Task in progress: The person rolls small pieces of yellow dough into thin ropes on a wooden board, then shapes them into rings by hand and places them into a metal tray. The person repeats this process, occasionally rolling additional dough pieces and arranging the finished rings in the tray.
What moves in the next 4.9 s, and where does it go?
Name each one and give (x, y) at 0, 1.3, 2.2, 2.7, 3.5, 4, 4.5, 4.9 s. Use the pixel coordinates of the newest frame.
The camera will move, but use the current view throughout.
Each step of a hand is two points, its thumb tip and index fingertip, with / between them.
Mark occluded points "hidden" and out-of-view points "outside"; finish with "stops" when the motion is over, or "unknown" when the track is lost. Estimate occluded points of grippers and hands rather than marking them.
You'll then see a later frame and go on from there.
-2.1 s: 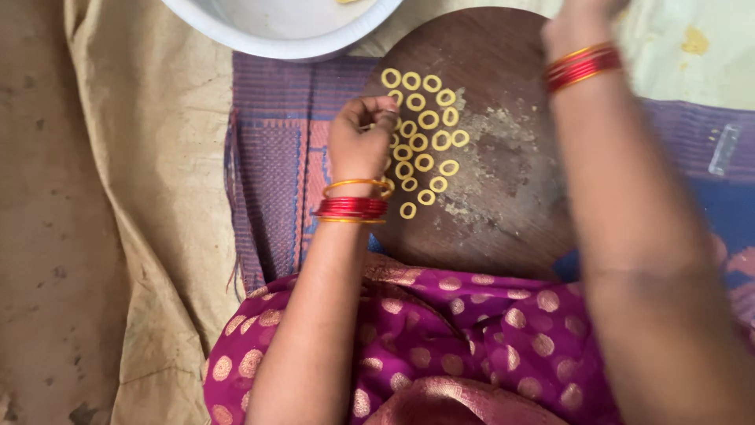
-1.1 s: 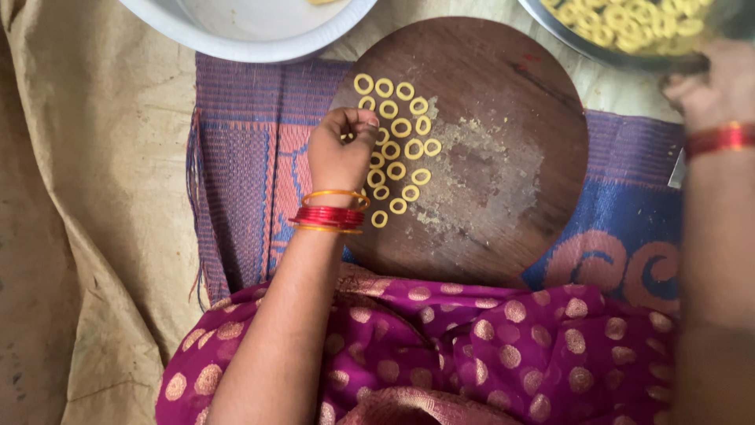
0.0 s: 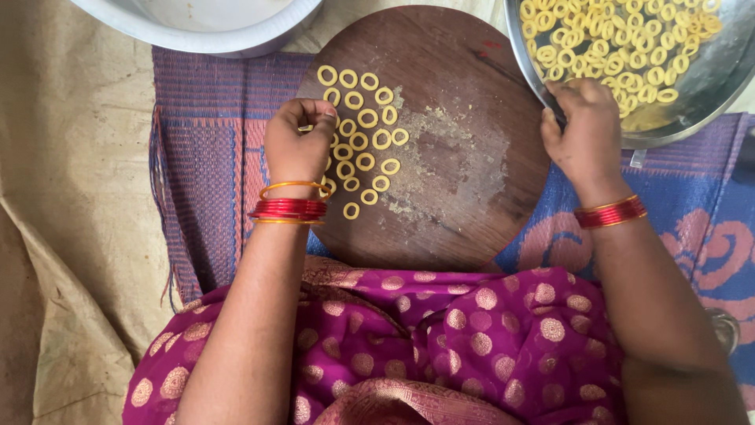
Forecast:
right hand: (544, 117)/(550, 84) (541, 91)/(561, 79) (566, 125)/(571, 104) (535, 89)/(540, 58) (608, 59)/(586, 72) (596, 20)/(565, 41) (598, 12)/(572, 33) (618, 36)/(602, 36)

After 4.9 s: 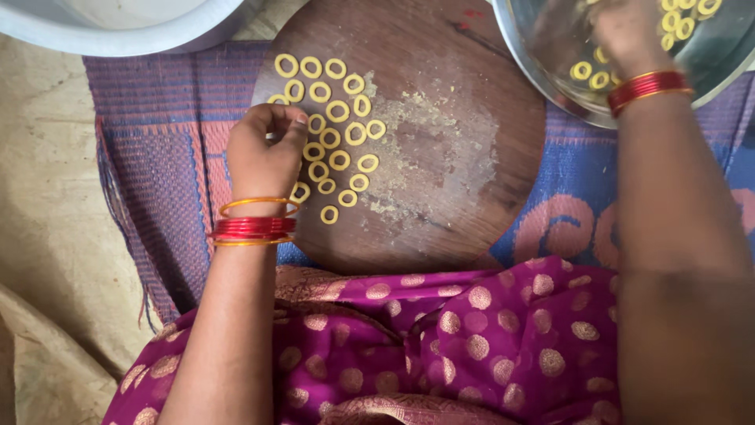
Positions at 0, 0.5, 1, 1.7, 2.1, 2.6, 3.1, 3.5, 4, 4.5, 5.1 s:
round steel tray: (623, 38) (623, 38) (623, 38) (623, 38) (623, 38) (623, 38) (623, 38) (632, 8) (629, 12) (647, 17) (627, 15)
yellow dough ring: (335, 68) (335, 68) (335, 68) (335, 68) (351, 77) (343, 83) outside hidden hidden hidden hidden
left hand: (299, 121)/(296, 120) (297, 117)/(293, 118) (274, 106)/(274, 112) (267, 102)/(256, 103) (275, 105)/(264, 106) (281, 111)/(272, 111) (280, 111)/(273, 110) (280, 105)/(271, 104) (256, 154)/(255, 157) (240, 148)/(239, 147) (235, 136)/(226, 134)
right hand: outside (622, 37)/(612, 26) (564, 40)/(549, 43) (348, 78)/(351, 67) (332, 83)/(332, 70) (336, 89)/(334, 76) outside (490, 15)/outside (494, 27)/(510, 5) (480, 41)/(501, 17) (398, 80)/(397, 58)

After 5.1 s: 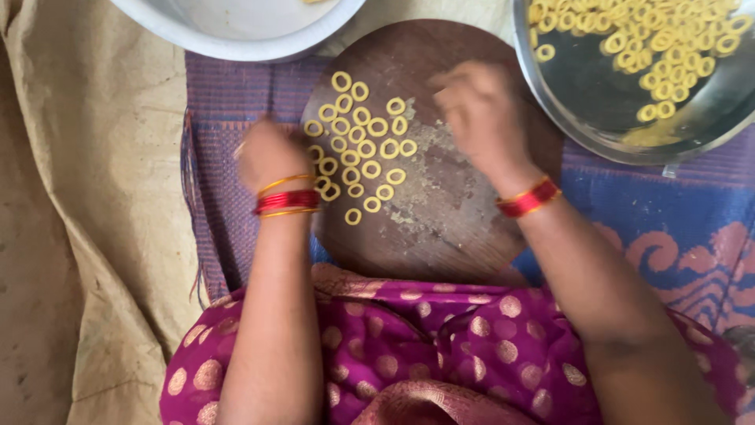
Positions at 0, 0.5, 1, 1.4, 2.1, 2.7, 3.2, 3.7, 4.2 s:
yellow dough ring: (395, 106) (396, 111) (556, 63) hidden hidden hidden hidden hidden hidden
yellow dough ring: (377, 128) (377, 128) (403, 131) (431, 135) (587, 51) hidden hidden hidden hidden
yellow dough ring: (399, 125) (399, 125) hidden hidden hidden (403, 126) (536, 34) hidden hidden
yellow dough ring: (389, 149) (389, 149) (389, 149) (389, 149) (389, 149) (389, 149) (404, 140) (418, 137) (570, 55)
left hand: (296, 138)/(288, 135) (363, 136)/(374, 123) (399, 140)/(391, 132) (423, 138)/(419, 131) (423, 132)/(421, 108) (375, 150)/(380, 141) (400, 139)/(391, 134) (409, 139)/(410, 129) (402, 151)/(396, 143)
right hand: (443, 100)/(444, 82) (406, 112)/(410, 102) (563, 53)/(571, 50) (470, 105)/(465, 101) (587, 41)/(593, 36) (413, 123)/(399, 106) (547, 33)/(549, 16) (493, 70)/(475, 79) (572, 56)/(576, 40)

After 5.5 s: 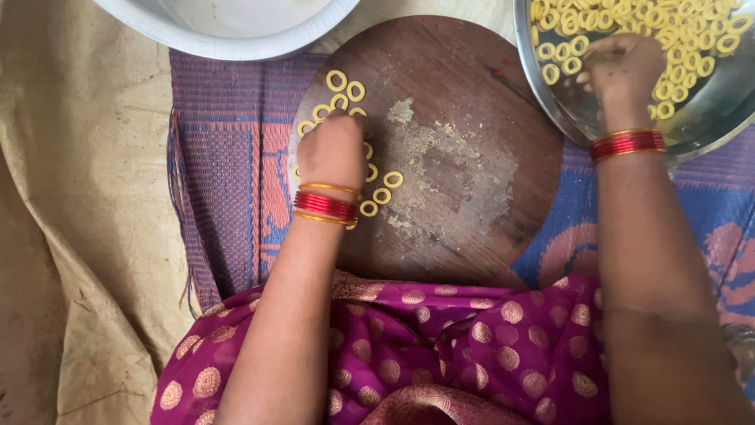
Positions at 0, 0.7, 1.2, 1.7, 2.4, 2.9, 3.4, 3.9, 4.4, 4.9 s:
yellow dough ring: hidden (422, 140) (581, 71) (598, 73) hidden hidden hidden hidden hidden hidden
yellow dough ring: (336, 80) (336, 80) (336, 80) (336, 80) (336, 80) (336, 80) (328, 81) (319, 83) (311, 84) (574, 110)
yellow dough ring: (355, 91) (355, 91) (355, 91) (355, 91) (355, 91) (355, 91) (355, 91) (355, 91) (355, 87) (587, 101)
left hand: (349, 143)/(358, 135) (394, 145)/(403, 131) (352, 123)/(356, 116) (356, 157)/(360, 157) (467, 73)/(468, 57) (537, 70)/(537, 75) (409, 89)/(395, 83) (298, 75)/(299, 62) (302, 76)/(305, 76) (571, 96)/(574, 94)
right hand: (594, 51)/(592, 49) (424, 144)/(416, 129) (593, 75)/(599, 63) (409, 160)/(403, 150) (562, 60)/(559, 48) (562, 97)/(552, 91) (548, 63)/(536, 56) (352, 92)/(347, 74) (370, 85)/(365, 69) (590, 98)/(604, 90)

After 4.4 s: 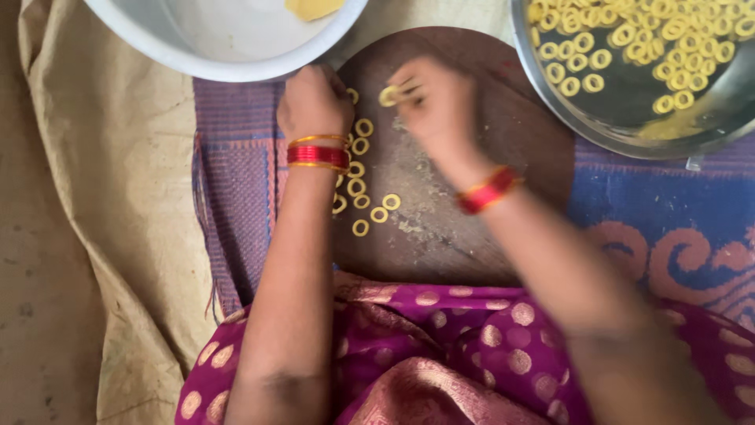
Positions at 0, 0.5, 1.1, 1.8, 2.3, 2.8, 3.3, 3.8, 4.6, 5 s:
yellow dough ring: (349, 96) (619, 103) hidden hidden hidden hidden hidden hidden hidden hidden
yellow dough ring: (390, 96) (632, 94) hidden hidden hidden hidden hidden hidden hidden hidden
left hand: (341, 89)/(343, 89) (614, 89)/(618, 87) (527, 102)/(533, 96) (349, 103)/(353, 106) (494, 98)/(496, 90) (595, 92)/(598, 89) (426, 142)/(436, 141) (334, 121)/(335, 121) (412, 127)/(409, 115) (464, 108)/(464, 97)
right hand: (404, 92)/(400, 78) (638, 90)/(653, 81) (628, 61)/(647, 67) (389, 136)/(387, 125) (638, 71)/(630, 65) (622, 90)/(625, 102) (589, 70)/(593, 72) (386, 159)/(382, 143) (422, 136)/(421, 112) (561, 66)/(556, 55)

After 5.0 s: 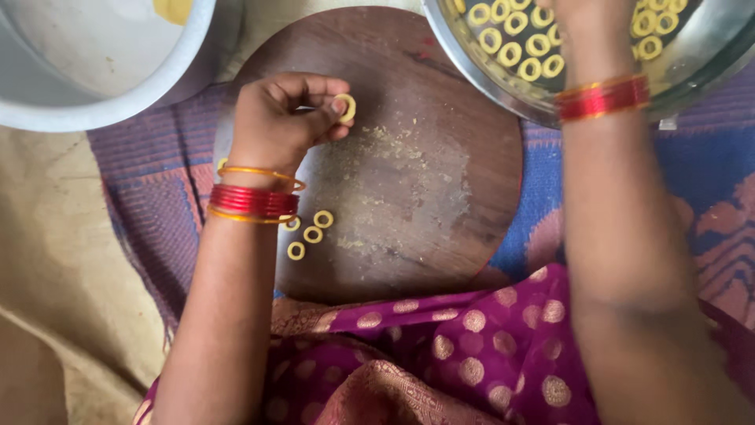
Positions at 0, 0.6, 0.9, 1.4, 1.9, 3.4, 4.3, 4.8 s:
left hand: (344, 100)/(343, 86) (377, 105)/(374, 92) (380, 104)/(374, 86) (283, 116)/(258, 100) (215, 130)/(217, 124) (407, 139)/(410, 127) (232, 160)/(230, 147) (248, 158)/(236, 140)
right hand: (454, 25)/(446, 13) (412, 100)/(402, 89) (399, 106)/(388, 87) (591, 38)/(595, 34) (470, 39)/(467, 35) (471, 100)/(457, 84) (564, 30)/(582, 24) (349, 170)/(340, 161)

